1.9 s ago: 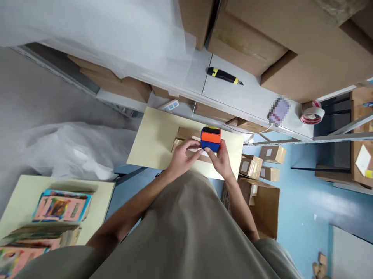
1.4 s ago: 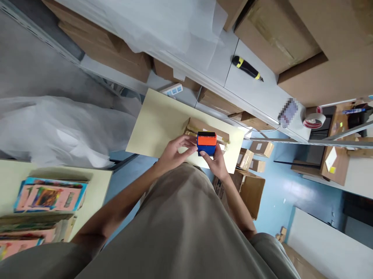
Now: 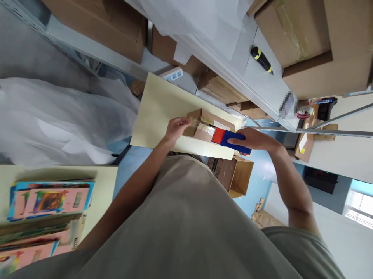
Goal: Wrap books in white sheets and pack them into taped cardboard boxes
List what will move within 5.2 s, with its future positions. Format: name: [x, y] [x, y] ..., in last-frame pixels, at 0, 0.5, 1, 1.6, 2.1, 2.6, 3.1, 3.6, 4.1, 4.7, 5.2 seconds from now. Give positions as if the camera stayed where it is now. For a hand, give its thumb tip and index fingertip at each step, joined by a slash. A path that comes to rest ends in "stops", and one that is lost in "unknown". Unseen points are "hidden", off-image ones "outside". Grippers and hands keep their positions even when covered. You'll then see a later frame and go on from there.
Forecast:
orange and blue tape dispenser: [231, 140] [219, 125] [218, 122] [218, 126] [221, 129] [224, 135] [221, 134] [223, 135] [253, 146] [251, 143] [240, 141]
small cardboard box with white labels: [209, 128] [209, 128] [209, 128] [210, 130] [213, 131] [215, 133] [213, 132] stops
left hand: [194, 120]/[191, 123] [191, 121]/[190, 123] [193, 121]/[191, 121] [198, 127]/[199, 117] [202, 130]/[205, 123] [200, 133]/[203, 125] [201, 128]/[197, 120] [200, 124]/[197, 124] stops
right hand: [225, 142]/[236, 146] [210, 124]/[227, 131] [207, 122]/[225, 128] [210, 126]/[227, 132] [213, 128]/[228, 134] [217, 135]/[227, 135] [215, 135]/[221, 130] [219, 136]/[220, 134] [251, 146]/[255, 149] [249, 145]/[251, 146] [237, 143]/[236, 143]

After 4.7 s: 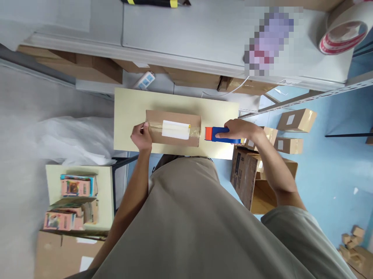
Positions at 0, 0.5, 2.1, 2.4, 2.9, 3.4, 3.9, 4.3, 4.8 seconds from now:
orange and blue tape dispenser: [222, 135] [217, 133] hidden [197, 157] [202, 162] [207, 168] [214, 171] [212, 172] [206, 172]
small cardboard box with white labels: [174, 129] [174, 128] [163, 125] stops
left hand: [145, 123]/[147, 125] [145, 123]/[148, 124] [133, 141]/[139, 141] [132, 153]/[139, 152] [150, 166]/[157, 163] [195, 173]/[195, 162] [205, 179]/[206, 172] [201, 179]/[203, 173] [196, 180]/[197, 173]
right hand: [213, 138]/[227, 139] [208, 138]/[214, 137] unknown

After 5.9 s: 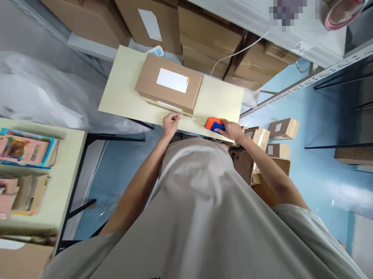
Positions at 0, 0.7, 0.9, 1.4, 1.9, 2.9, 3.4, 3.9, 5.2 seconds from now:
orange and blue tape dispenser: [217, 126] [213, 129] [213, 131] [205, 134] [194, 132] [215, 108] [188, 121] [182, 131] [189, 125]
small cardboard box with white labels: [170, 84] [170, 84] [170, 84] [176, 82] [181, 81] [186, 83] [177, 97] [173, 93] [174, 88]
left hand: [181, 115]/[181, 116] [182, 117]/[177, 116] [190, 108]/[189, 113] [188, 101]/[186, 106] [188, 98]/[183, 98] [189, 101]/[184, 100] [172, 92]/[161, 75] [199, 100]/[186, 81] [198, 112]/[196, 98]
right hand: [215, 129]/[222, 124] [212, 129]/[220, 125] [212, 129]/[218, 127] [206, 133]/[211, 129] [196, 132]/[200, 128] [220, 107]/[223, 104] [196, 122]/[194, 117] [194, 133]/[191, 132] [192, 126]/[188, 128]

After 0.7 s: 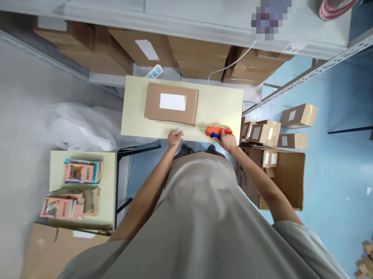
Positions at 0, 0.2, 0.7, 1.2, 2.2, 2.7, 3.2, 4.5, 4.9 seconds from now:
orange and blue tape dispenser: [218, 133] [218, 134] [212, 137] [203, 136] [221, 110] [196, 128] [193, 138] [198, 131] [216, 137]
small cardboard box with white labels: [171, 104] [171, 104] [176, 101] [181, 99] [185, 99] [180, 112] [175, 110] stops
left hand: [186, 130]/[182, 129] [192, 122]/[192, 126] [189, 117]/[188, 121] [188, 114]/[184, 114] [190, 117]/[186, 115] [174, 111]/[162, 97] [199, 113]/[185, 98] [199, 125]/[196, 112] [199, 122]/[196, 114]
right hand: [214, 137]/[222, 131] [214, 137]/[221, 133] [210, 142]/[214, 137] [201, 142]/[204, 137] [220, 115]/[223, 110] [199, 133]/[197, 128] [198, 143]/[197, 141] [196, 137]/[193, 138] [214, 142]/[217, 137]

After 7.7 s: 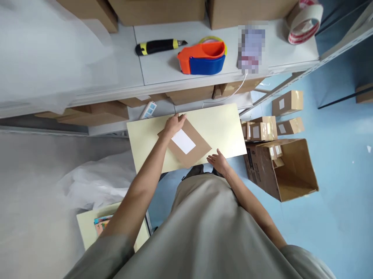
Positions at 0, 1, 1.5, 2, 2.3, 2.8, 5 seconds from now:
small cardboard box with white labels: [185, 141] [192, 142] [193, 143] [191, 145] [193, 137] [200, 136] [266, 167]
left hand: [185, 115]/[181, 117] [170, 141]/[170, 141] [177, 141]/[172, 145] [173, 141]/[169, 148] [172, 146]/[173, 146] [182, 155]/[181, 148] [258, 178]/[252, 171]

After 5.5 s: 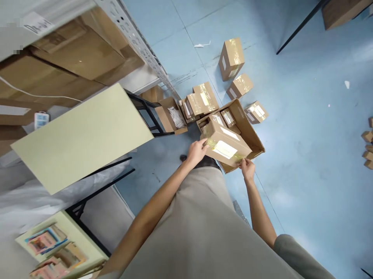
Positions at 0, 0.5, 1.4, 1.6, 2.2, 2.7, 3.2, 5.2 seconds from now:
small cardboard box with white labels: [226, 143] [227, 148] [214, 136] [214, 136] [214, 136] hidden hidden hidden
left hand: [206, 146]/[207, 140] [217, 139]/[217, 135] [202, 138]/[200, 134] [200, 139]/[199, 135] [144, 167]/[150, 161] [69, 254]/[77, 241] outside [63, 274]/[69, 268]
right hand: [242, 156]/[239, 159] [236, 157]/[234, 162] [222, 146]/[222, 147] [220, 140]/[220, 142] [161, 146]/[167, 140] [62, 240]/[74, 225] outside/[34, 278] outside/[48, 277]

